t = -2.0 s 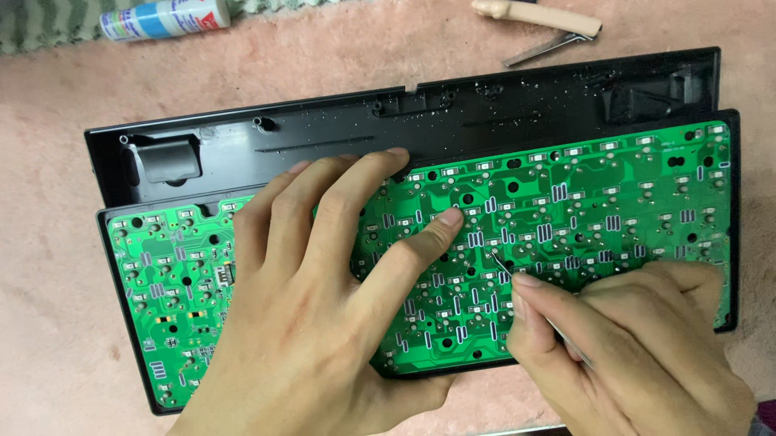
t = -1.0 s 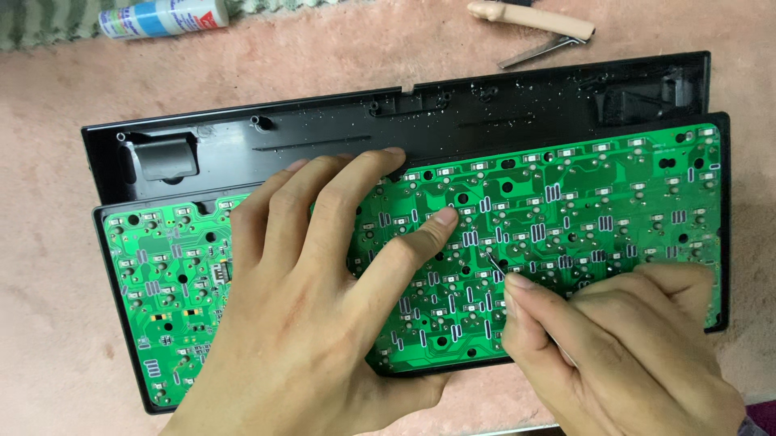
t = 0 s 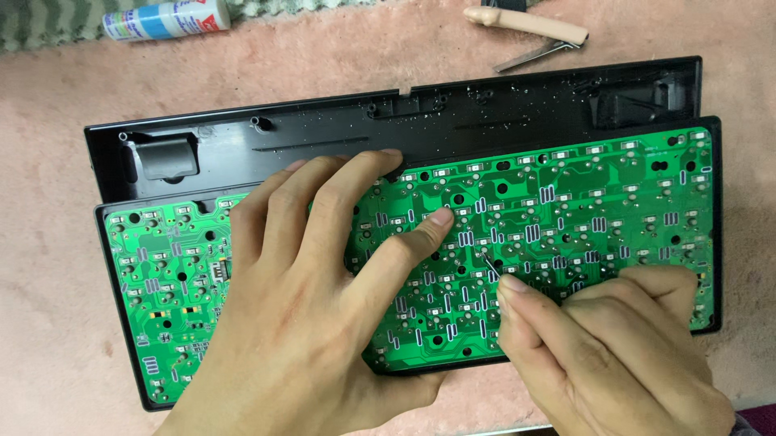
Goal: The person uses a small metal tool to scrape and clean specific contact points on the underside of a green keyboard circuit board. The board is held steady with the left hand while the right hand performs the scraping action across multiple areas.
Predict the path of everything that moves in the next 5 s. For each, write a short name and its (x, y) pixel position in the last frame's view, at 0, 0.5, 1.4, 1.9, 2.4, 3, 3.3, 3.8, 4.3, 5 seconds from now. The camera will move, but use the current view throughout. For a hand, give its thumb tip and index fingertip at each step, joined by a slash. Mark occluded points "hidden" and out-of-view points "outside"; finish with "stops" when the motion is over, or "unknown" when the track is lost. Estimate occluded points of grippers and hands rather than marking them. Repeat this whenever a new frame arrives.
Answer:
left hand: (455, 360)/(439, 225) (447, 358)/(436, 227) (450, 368)/(434, 229) (453, 366)/(433, 230) (439, 362)/(434, 228) (436, 366)/(434, 231) (468, 363)/(434, 228) (466, 361)/(433, 229) (473, 370)/(432, 228) (473, 363)/(432, 231)

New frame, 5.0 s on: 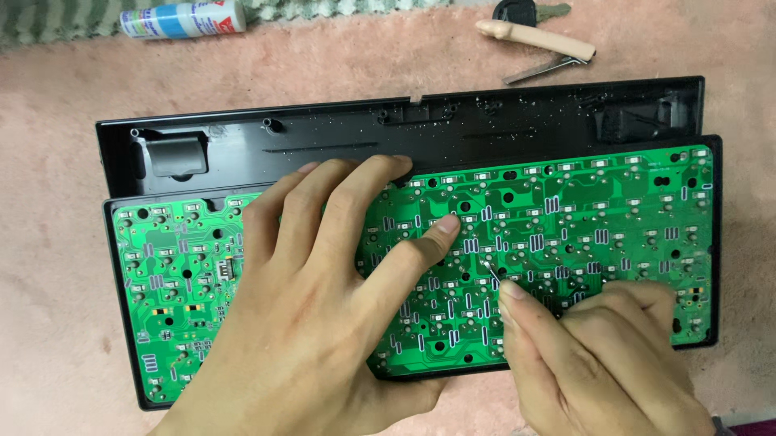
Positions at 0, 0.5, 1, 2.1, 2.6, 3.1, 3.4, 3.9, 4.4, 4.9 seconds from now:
left hand: (476, 370)/(439, 237) (460, 370)/(437, 239) (473, 376)/(439, 234) (479, 372)/(434, 238) (475, 368)/(435, 237) (470, 371)/(438, 234) (475, 379)/(438, 239) (476, 376)/(438, 237) (488, 391)/(438, 239) (492, 394)/(439, 235)

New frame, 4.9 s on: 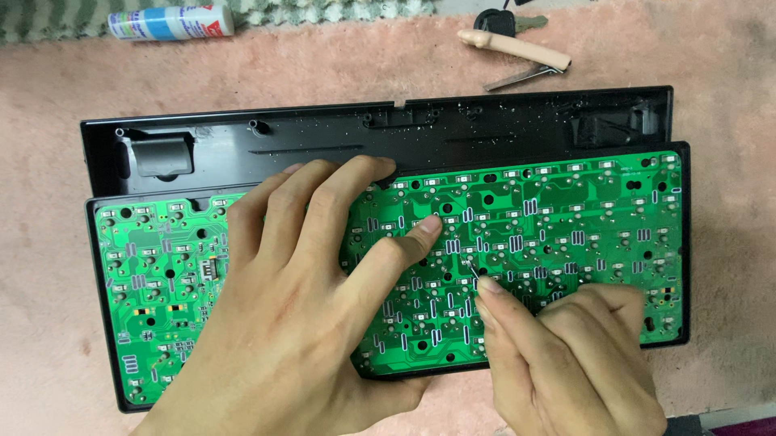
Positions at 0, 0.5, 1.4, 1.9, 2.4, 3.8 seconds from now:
small metal precision screwdriver: (475, 274) (476, 273) (558, 209) (624, 157) (620, 173) (536, 358)
green keyboard circuit board in black frame: (395, 272) (396, 272) (390, 300) (359, 315) (356, 314) (404, 299)
left hand: (471, 387)/(422, 234) (465, 379)/(424, 236) (472, 430)/(434, 249) (385, 313)/(405, 261) (392, 345)/(400, 266) (468, 390)/(423, 254)
right hand: (486, 294)/(483, 292) (486, 294)/(484, 290) (645, 286)/(642, 248) (561, 150)/(553, 128) (562, 161)/(550, 147) (503, 327)/(497, 311)

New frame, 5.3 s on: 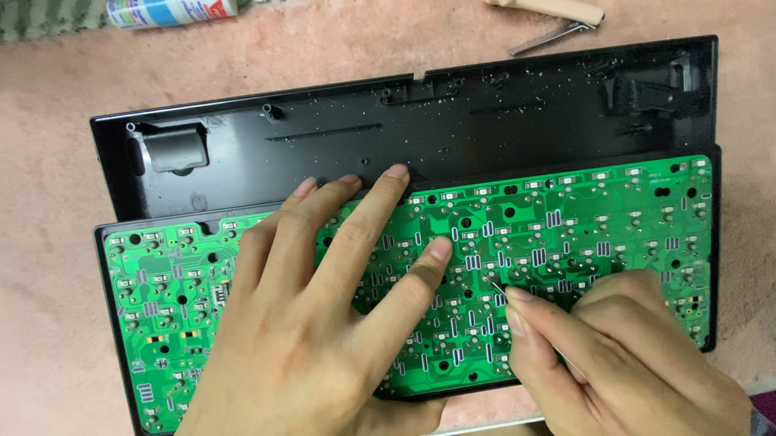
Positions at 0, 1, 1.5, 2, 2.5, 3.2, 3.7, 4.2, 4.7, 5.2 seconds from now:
small metal precision screwdriver: (533, 320) (509, 293) (603, 290) (574, 324) (574, 320) (551, 321) (513, 290) (528, 288) stops
green keyboard circuit board in black frame: (412, 288) (407, 298) (406, 282) (408, 289) (409, 281) (410, 277) (402, 280) stops
left hand: (498, 386)/(433, 252) (470, 401)/(449, 245) (487, 397)/(468, 275) (503, 417)/(465, 293) (486, 344)/(507, 282) (476, 357)/(499, 273) (466, 342)/(498, 271) (467, 346)/(502, 271) (472, 357)/(497, 269) (472, 355)/(498, 268)
right hand: (525, 308)/(512, 293) (532, 314)/(520, 299) (625, 318)/(602, 292) (532, 276)/(517, 280) (523, 275)/(519, 280) (515, 279)/(516, 288) (513, 283)/(531, 324) (531, 284)/(547, 343) (522, 283)/(529, 320) (527, 283)/(528, 327)

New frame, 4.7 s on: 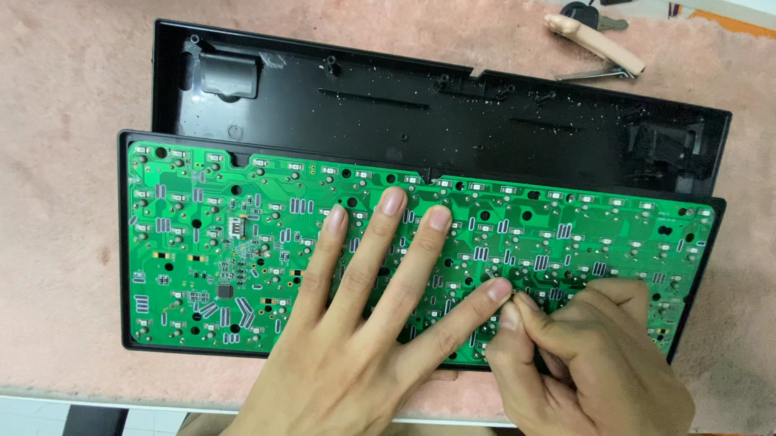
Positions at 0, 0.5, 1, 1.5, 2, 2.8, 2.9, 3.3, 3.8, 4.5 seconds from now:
small metal precision screwdriver: (514, 296) (515, 296) (514, 295) (514, 295) (516, 295) (517, 296) (514, 295) (576, 321) (671, 361) (621, 297)
green keyboard circuit board in black frame: (412, 264) (412, 265) (414, 265) (413, 266) (413, 266) (413, 265) (412, 265) (415, 263) (417, 270) (426, 274)
left hand: (462, 348)/(508, 279) (462, 346)/(509, 279) (455, 337)/(508, 277) (467, 346)/(507, 277) (468, 344)/(509, 276) (462, 348)/(509, 277) (464, 346)/(506, 276) outside/(514, 286) (456, 330)/(503, 282) (453, 332)/(494, 284)
right hand: (517, 295)/(515, 327) (520, 296)/(510, 332) (517, 293)/(510, 325) (521, 291)/(513, 328) (522, 302)/(521, 350) (516, 304)/(522, 354) (519, 294)/(516, 344) (535, 311)/(533, 294) (619, 330)/(643, 310) (591, 276)/(599, 278)

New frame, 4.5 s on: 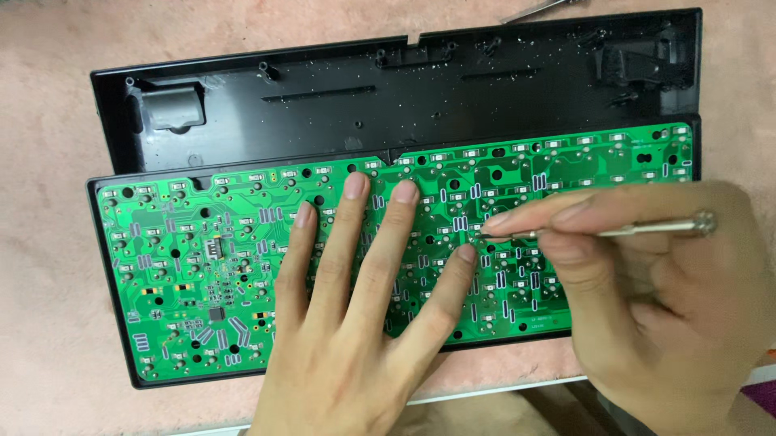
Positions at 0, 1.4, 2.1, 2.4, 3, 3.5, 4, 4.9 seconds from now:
small metal precision screwdriver: (600, 230) (585, 280) (582, 278) (569, 279) (574, 278) (572, 280) (558, 295) (524, 313)
green keyboard circuit board in black frame: (400, 252) (391, 248) (381, 248) (376, 251) (376, 253) (371, 250) (368, 252) (358, 284)
left hand: (438, 303)/(471, 247) (431, 304)/(467, 239) (428, 305)/(463, 235) (428, 313)/(459, 235) (459, 336)/(459, 242) (438, 325)/(456, 241) (434, 300)/(453, 241) (586, 404)/(446, 150)
right hand: (565, 216)/(574, 216) (538, 250)/(528, 253) (545, 252)/(528, 247) (529, 254)/(551, 239) (543, 256)/(539, 243) (543, 255)/(536, 245) (531, 293)/(522, 243) (490, 292)/(484, 275)

